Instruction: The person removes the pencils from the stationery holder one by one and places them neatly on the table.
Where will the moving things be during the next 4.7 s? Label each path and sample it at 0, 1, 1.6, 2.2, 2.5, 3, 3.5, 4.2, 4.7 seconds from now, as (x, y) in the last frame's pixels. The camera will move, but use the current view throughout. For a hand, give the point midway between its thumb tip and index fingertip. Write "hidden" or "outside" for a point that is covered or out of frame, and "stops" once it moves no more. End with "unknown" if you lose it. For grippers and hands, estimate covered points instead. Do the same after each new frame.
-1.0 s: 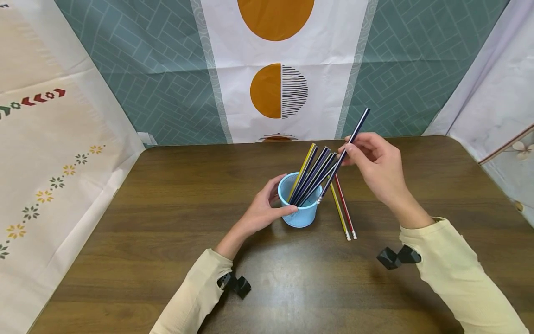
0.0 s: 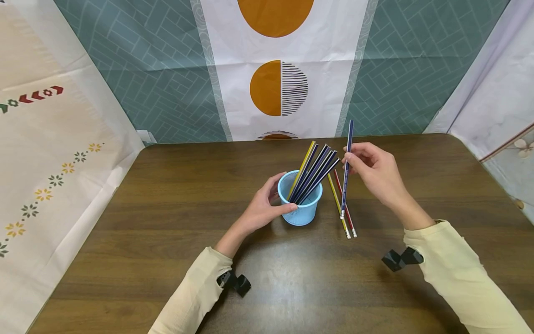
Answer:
dark blue pencil: (347, 169) (347, 181) (348, 186) (352, 188) (354, 191) (354, 196) (355, 197) (355, 199) (352, 202)
right hand: (342, 153) (340, 163) (339, 170) (344, 170) (345, 173) (345, 179) (346, 182) stops

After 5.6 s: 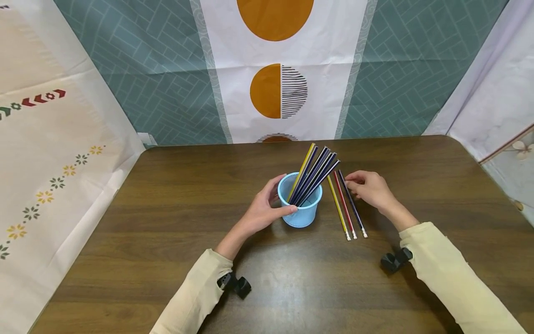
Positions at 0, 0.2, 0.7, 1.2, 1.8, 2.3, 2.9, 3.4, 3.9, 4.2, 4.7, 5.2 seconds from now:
dark blue pencil: (318, 184) (318, 184) (318, 184) (318, 184) (318, 184) (318, 184) (319, 183) (322, 179) (323, 179) (323, 177) (326, 170) (325, 158)
right hand: (344, 182) (341, 181) (328, 183) (323, 183) (319, 182) (319, 182) (319, 182) (324, 179) (324, 175) (323, 173) (325, 164) (324, 151)

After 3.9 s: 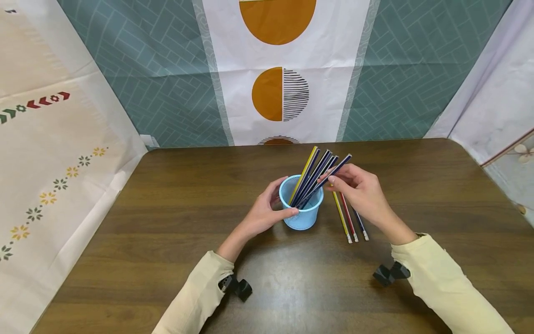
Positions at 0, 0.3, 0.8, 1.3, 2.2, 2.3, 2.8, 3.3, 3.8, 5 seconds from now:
dark blue pencil: (325, 181) (324, 179) (328, 172) (326, 160) (340, 162) (341, 162) (350, 168) (355, 177) (358, 182) (365, 196)
right hand: (325, 177) (325, 175) (326, 166) (326, 153) (337, 150) (339, 150) (345, 154) (348, 159) (351, 162) (356, 177)

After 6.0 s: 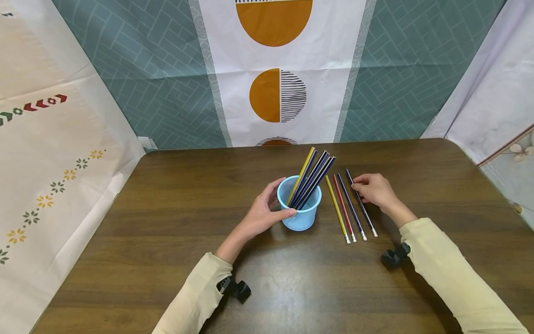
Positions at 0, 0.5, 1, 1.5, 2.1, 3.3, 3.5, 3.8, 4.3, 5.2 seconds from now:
right hand: (350, 185) (350, 185) (349, 186) (349, 186) (348, 185) (319, 181) stops

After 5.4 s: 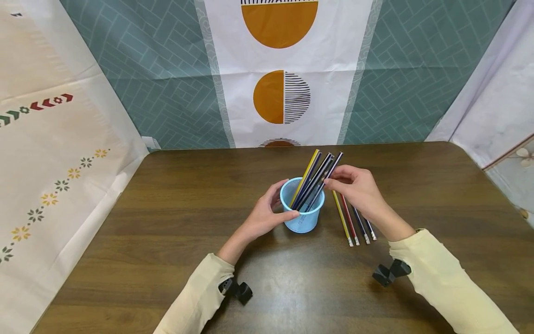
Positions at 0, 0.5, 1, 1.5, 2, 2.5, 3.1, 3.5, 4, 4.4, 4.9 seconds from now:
dark blue pencil: (324, 183) (323, 181) (325, 175) (329, 168) (335, 157) (342, 155) (350, 162) (354, 168) (359, 176) (364, 181) (366, 187)
right hand: (323, 180) (322, 178) (323, 169) (327, 160) (334, 148) (339, 143) (344, 147) (348, 151) (353, 156) (355, 160) (356, 167)

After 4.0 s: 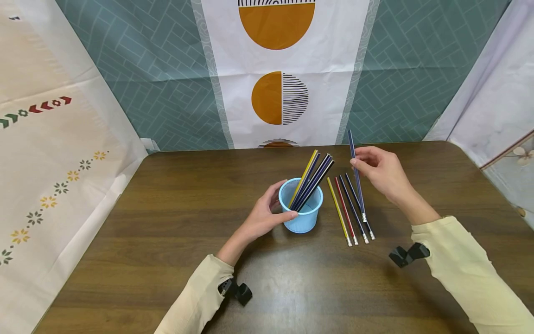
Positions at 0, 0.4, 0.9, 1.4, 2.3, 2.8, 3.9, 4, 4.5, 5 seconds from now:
dark blue pencil: (357, 176) (361, 181) (364, 188) (366, 194) (369, 203) (369, 206) stops
right hand: (351, 157) (352, 161) (354, 167) (356, 175) (358, 186) (358, 188) (359, 190) (359, 190) (359, 186) (347, 181)

